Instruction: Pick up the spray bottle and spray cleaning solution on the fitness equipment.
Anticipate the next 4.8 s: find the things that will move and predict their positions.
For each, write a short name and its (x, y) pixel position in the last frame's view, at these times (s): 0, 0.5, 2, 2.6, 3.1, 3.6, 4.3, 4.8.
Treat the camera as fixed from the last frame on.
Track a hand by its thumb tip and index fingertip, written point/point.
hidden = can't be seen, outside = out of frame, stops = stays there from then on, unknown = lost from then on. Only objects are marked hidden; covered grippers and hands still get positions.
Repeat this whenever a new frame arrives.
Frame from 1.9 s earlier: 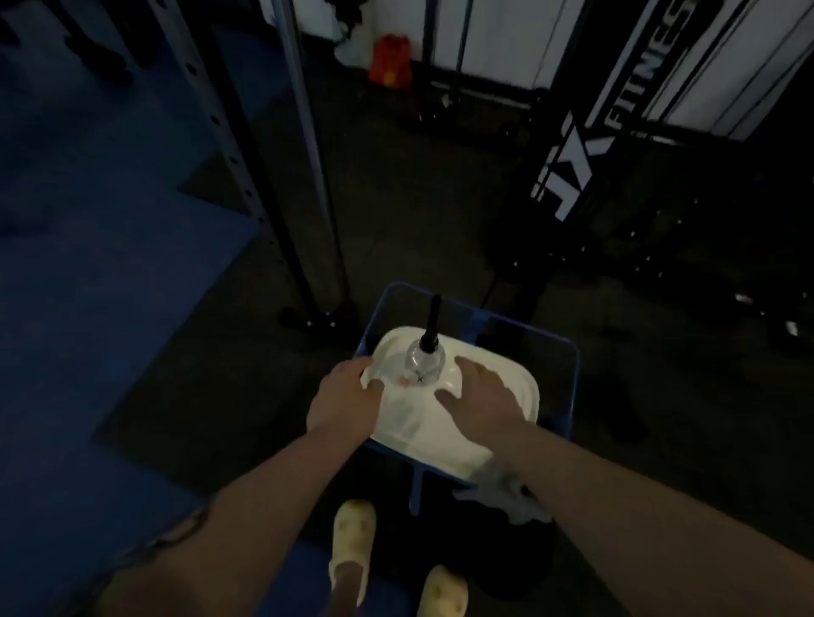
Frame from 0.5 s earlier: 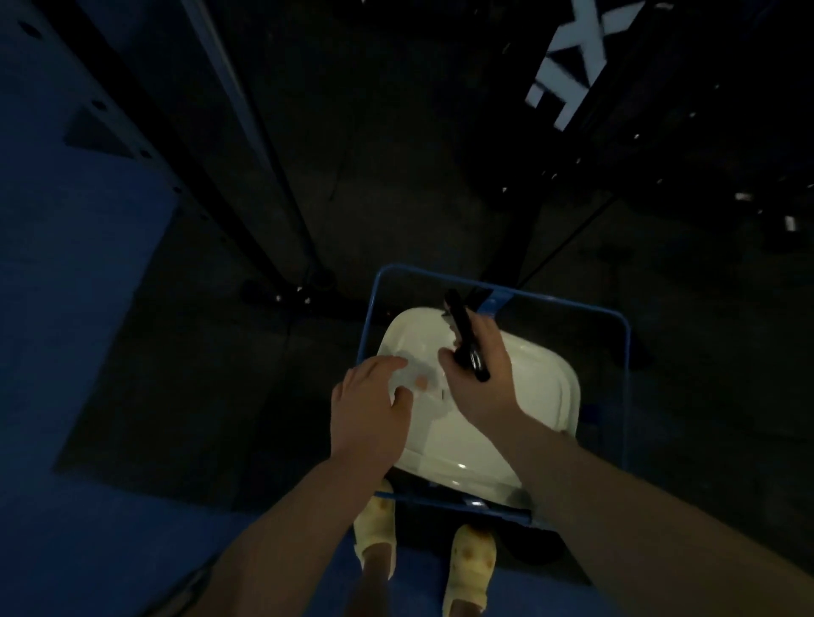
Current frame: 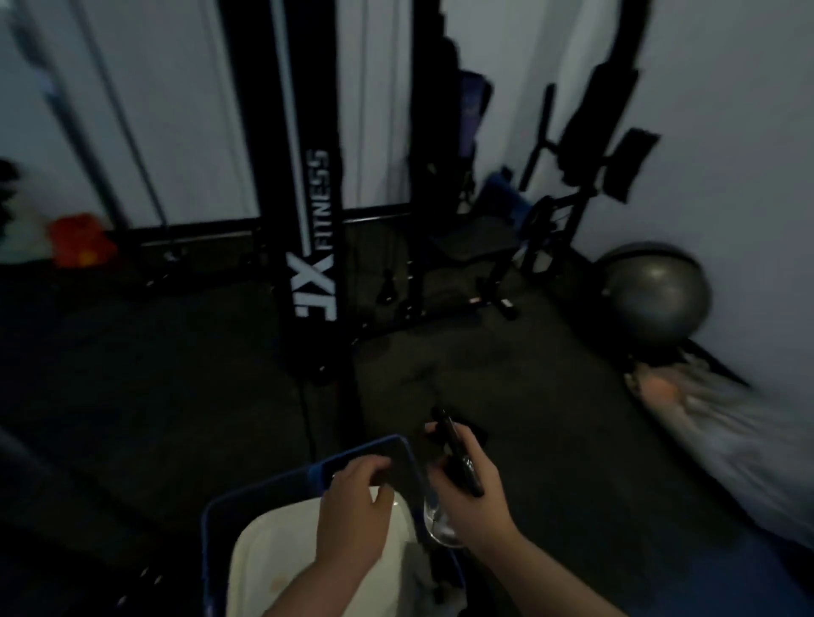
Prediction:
clear spray bottle with black nozzle: (449, 496) (755, 528) (783, 255) (699, 189) (648, 163) (602, 163) (572, 163) (572, 159)
left hand: (386, 482)/(394, 456) (630, 469)/(627, 443) (705, 250)/(700, 241) (649, 187)/(646, 181) (613, 166)/(607, 162) (590, 161)/(584, 156) (566, 155)/(560, 149) (565, 157)/(558, 152)
right hand: (435, 470)/(428, 438) (718, 495)/(722, 452) (760, 242)/(768, 226) (685, 177)/(684, 168) (635, 153)/(636, 144) (595, 153)/(593, 143) (567, 155)/(566, 149) (567, 147)/(567, 148)

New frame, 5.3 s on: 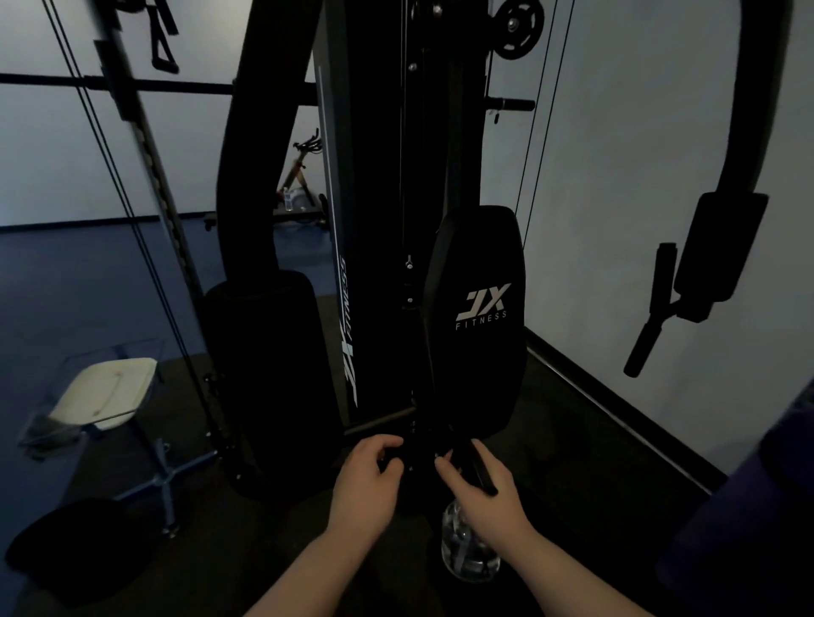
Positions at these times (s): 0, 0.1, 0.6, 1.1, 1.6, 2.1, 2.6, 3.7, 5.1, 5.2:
clear spray bottle with black nozzle: (471, 522) (473, 514) (467, 453) (492, 500) (572, 496) (562, 492) (527, 472) (534, 315) (578, 552) (579, 564)
left hand: (397, 456)/(404, 435) (398, 455)/(405, 435) (401, 451)/(407, 431) (413, 455)/(418, 435) (487, 444)/(494, 427) (500, 441)/(506, 423) (482, 459)/(491, 441) (481, 350)/(485, 332) (488, 483)/(494, 467) (487, 489)/(494, 471)
right hand: (438, 460)/(441, 466) (438, 448)/(439, 456) (434, 395)/(441, 401) (451, 446)/(460, 441) (536, 442)/(546, 440) (536, 467)/(542, 462) (498, 440)/(507, 435) (511, 270)/(516, 277) (545, 496)/(551, 500) (542, 514)/(555, 520)

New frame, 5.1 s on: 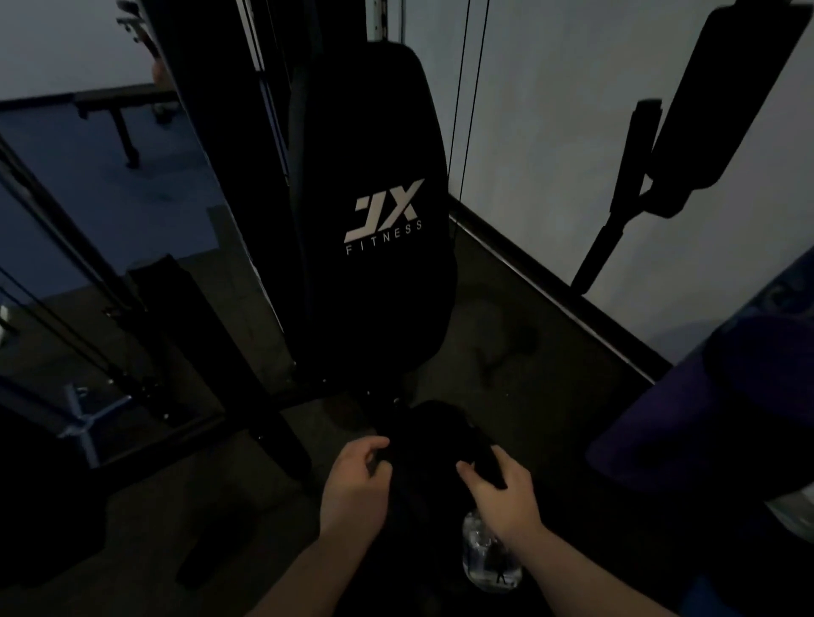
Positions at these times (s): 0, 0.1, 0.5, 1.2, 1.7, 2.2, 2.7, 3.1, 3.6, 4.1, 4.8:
clear spray bottle with black nozzle: (488, 530) (489, 543) (458, 602) outside outside outside outside (576, 563) (617, 372) (590, 370) (627, 304)
left hand: (383, 462)/(392, 440) (383, 468)/(393, 445) (374, 497)/(380, 471) (414, 549)/(422, 522) (454, 569)/(461, 540) (479, 576)/(483, 546) (462, 548)/(466, 520) (472, 450)/(478, 426) (549, 275)/(557, 255) (537, 287)/(545, 270) (556, 231)/(566, 213)
right hand: (457, 464)/(464, 467) (452, 485)/(468, 490) (419, 530)/(435, 538) outside outside outside (529, 553)/(525, 540) (545, 477)/(548, 482) (604, 301)/(607, 304) (580, 307)/(580, 311) (614, 243)/(624, 249)

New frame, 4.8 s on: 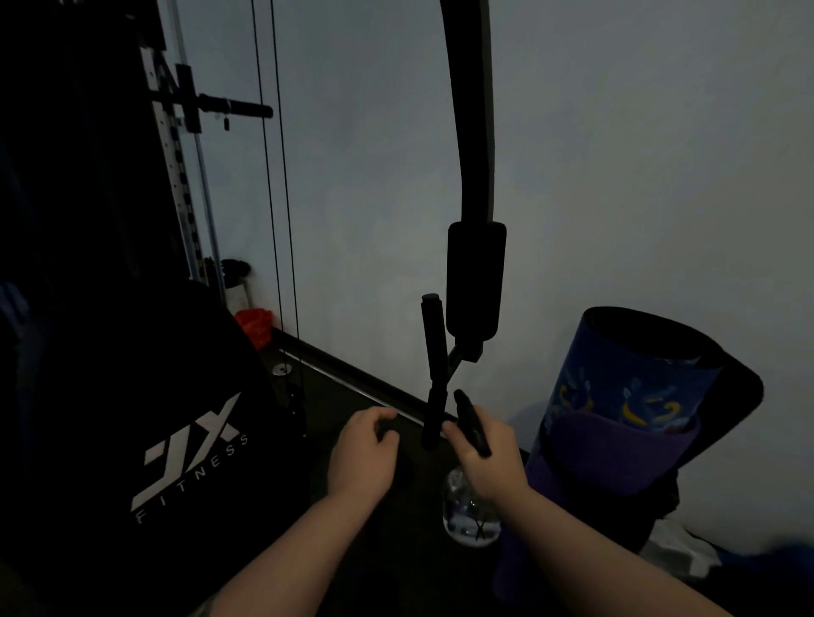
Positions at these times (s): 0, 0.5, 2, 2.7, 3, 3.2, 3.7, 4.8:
clear spray bottle with black nozzle: (472, 487) (466, 430) outside outside outside outside hidden hidden
left hand: (390, 425)/(394, 403) (389, 388)/(394, 366) outside outside outside unknown
right hand: (443, 424)/(452, 432) (434, 369)/(444, 378) outside outside outside outside unknown

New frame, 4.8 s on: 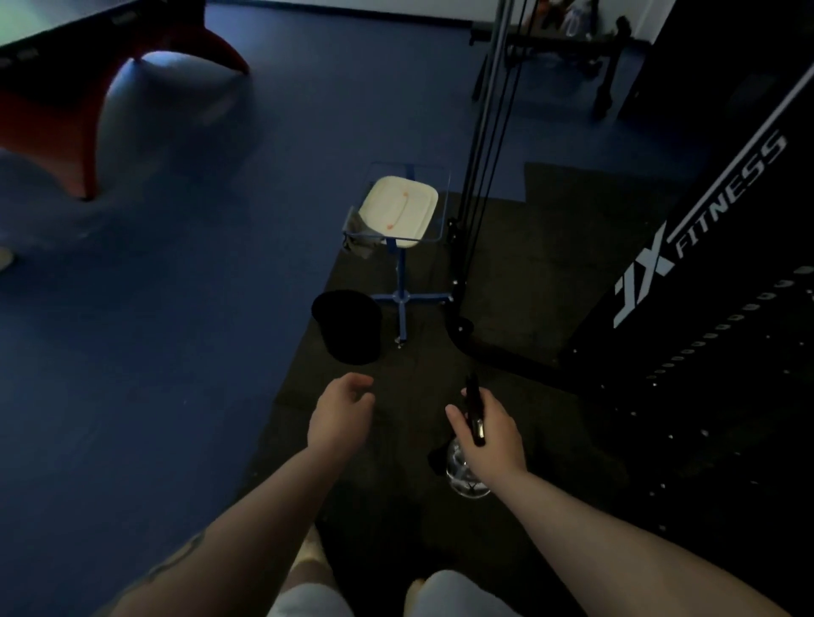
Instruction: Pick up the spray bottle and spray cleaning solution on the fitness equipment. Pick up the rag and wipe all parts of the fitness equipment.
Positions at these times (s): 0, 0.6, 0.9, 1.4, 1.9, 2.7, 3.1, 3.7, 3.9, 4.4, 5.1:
clear spray bottle with black nozzle: (471, 449) (368, 324) (363, 288) (369, 236) (365, 200) (355, 162) (383, 170) (419, 184) stops
left hand: (368, 390)/(368, 371) (290, 264)/(299, 255) (293, 234)/(303, 229) (313, 164)/(323, 163) (335, 143)/(346, 142) (340, 143)/(350, 145) (375, 144)/(384, 147) (395, 166)/(404, 168) (391, 171)/(399, 174) (383, 167)/(390, 172) (363, 183)/(370, 189)
right hand: (450, 403)/(462, 388) (361, 281)/(380, 281) (357, 246)/(379, 251) (366, 198)/(388, 207) (367, 165)/(386, 175) (362, 137)/(378, 147) (391, 147)/(405, 159) (424, 168)/(440, 177) (420, 171)/(440, 178) (374, 191)/(390, 195) (350, 216)/(352, 222)

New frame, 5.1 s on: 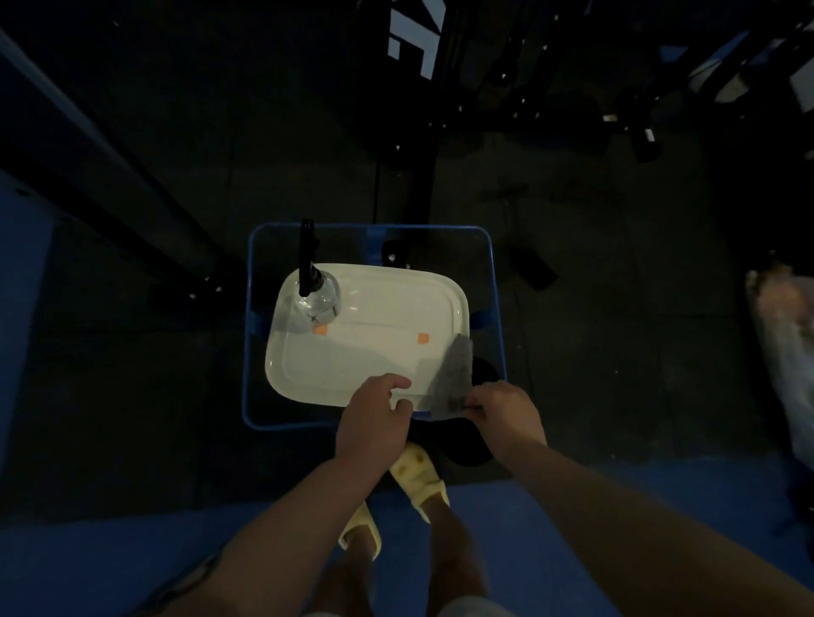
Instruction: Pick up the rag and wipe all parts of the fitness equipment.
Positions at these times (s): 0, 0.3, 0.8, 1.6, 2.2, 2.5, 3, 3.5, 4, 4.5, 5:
gray rag: (452, 380) (454, 386) (577, 408) outside outside outside outside outside outside outside outside
left hand: (400, 395)/(410, 375) (397, 388)/(405, 367) (526, 382)/(542, 361) outside outside outside outside outside outside outside outside
right hand: (466, 405)/(464, 402) (479, 387)/(483, 384) (628, 383)/(636, 389) outside outside outside outside outside outside outside outside

